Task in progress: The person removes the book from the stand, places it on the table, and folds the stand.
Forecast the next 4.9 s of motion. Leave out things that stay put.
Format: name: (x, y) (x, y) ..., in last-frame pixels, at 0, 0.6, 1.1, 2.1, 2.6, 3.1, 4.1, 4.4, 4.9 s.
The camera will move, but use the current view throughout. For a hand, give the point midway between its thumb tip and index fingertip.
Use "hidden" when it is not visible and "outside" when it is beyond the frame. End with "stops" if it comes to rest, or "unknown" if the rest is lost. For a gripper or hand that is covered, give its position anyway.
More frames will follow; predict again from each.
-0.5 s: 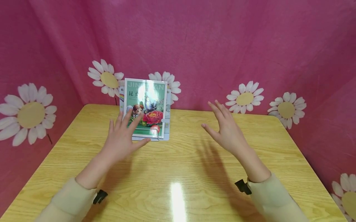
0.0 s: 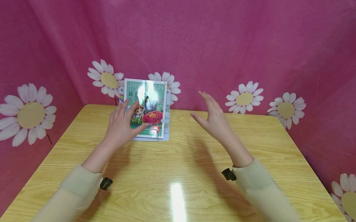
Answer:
green illustrated book: (145, 109) (145, 109) (145, 109) (144, 109) (145, 108) (144, 108) (145, 95) (146, 90) (150, 82)
left hand: (147, 112) (138, 108) (134, 106) (134, 106) (132, 107) (129, 107) (128, 95) (129, 89) (131, 83)
right hand: (196, 103) (181, 102) (172, 106) (166, 108) (168, 110) (168, 109) (170, 98) (171, 95) (175, 89)

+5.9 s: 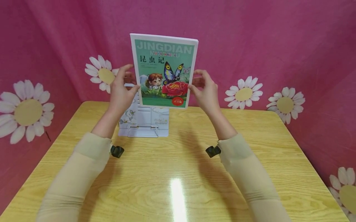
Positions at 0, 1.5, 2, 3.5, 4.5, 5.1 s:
green illustrated book: (164, 72) (201, 97) (213, 106) (221, 127) (223, 131) (224, 134)
left hand: (141, 77) (176, 102) (188, 110) (200, 125) (203, 127) (206, 130)
right hand: (192, 81) (227, 98) (237, 106) (240, 119) (239, 124) (239, 128)

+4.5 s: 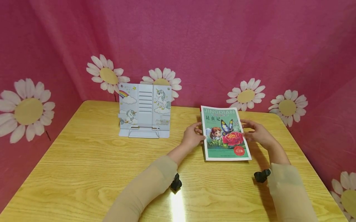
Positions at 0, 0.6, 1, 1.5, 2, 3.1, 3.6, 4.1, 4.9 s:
left hand: (205, 128) (207, 131) (207, 132) (207, 133) (206, 132) (201, 127) (189, 120) (175, 114) (147, 109)
right hand: (240, 126) (241, 130) (240, 131) (240, 133) (240, 133) (236, 124) (225, 118) (215, 115) (194, 115)

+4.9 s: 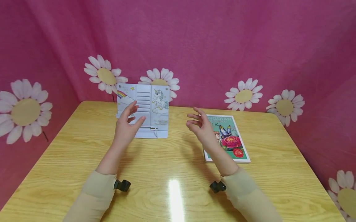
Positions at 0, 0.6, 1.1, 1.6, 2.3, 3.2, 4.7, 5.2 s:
pale blue unicorn book stand: (143, 111) (143, 111) (143, 111) (143, 111) (143, 111) (144, 110) (153, 115) (156, 117)
left hand: (145, 109) (131, 108) (127, 109) (125, 106) (125, 105) (126, 106) (134, 113) (136, 116)
right hand: (192, 115) (178, 116) (172, 114) (171, 112) (170, 108) (171, 108) (179, 108) (181, 109)

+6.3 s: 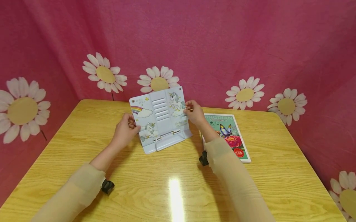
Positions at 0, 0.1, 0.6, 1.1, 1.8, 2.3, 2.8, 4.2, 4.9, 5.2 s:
left hand: (142, 122) (142, 123) (144, 126) (145, 128) (142, 119) (141, 109) (142, 108) (145, 113) (146, 116) (147, 117)
right hand: (187, 108) (187, 108) (188, 108) (188, 108) (185, 110) (179, 116) (176, 118) (174, 117) stops

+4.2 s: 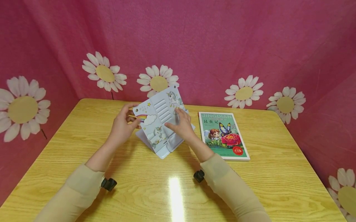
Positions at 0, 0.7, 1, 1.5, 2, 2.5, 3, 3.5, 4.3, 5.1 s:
left hand: (144, 112) (145, 115) (146, 116) (147, 118) (149, 120) (151, 121) (154, 123) (157, 125) (160, 126) (157, 124)

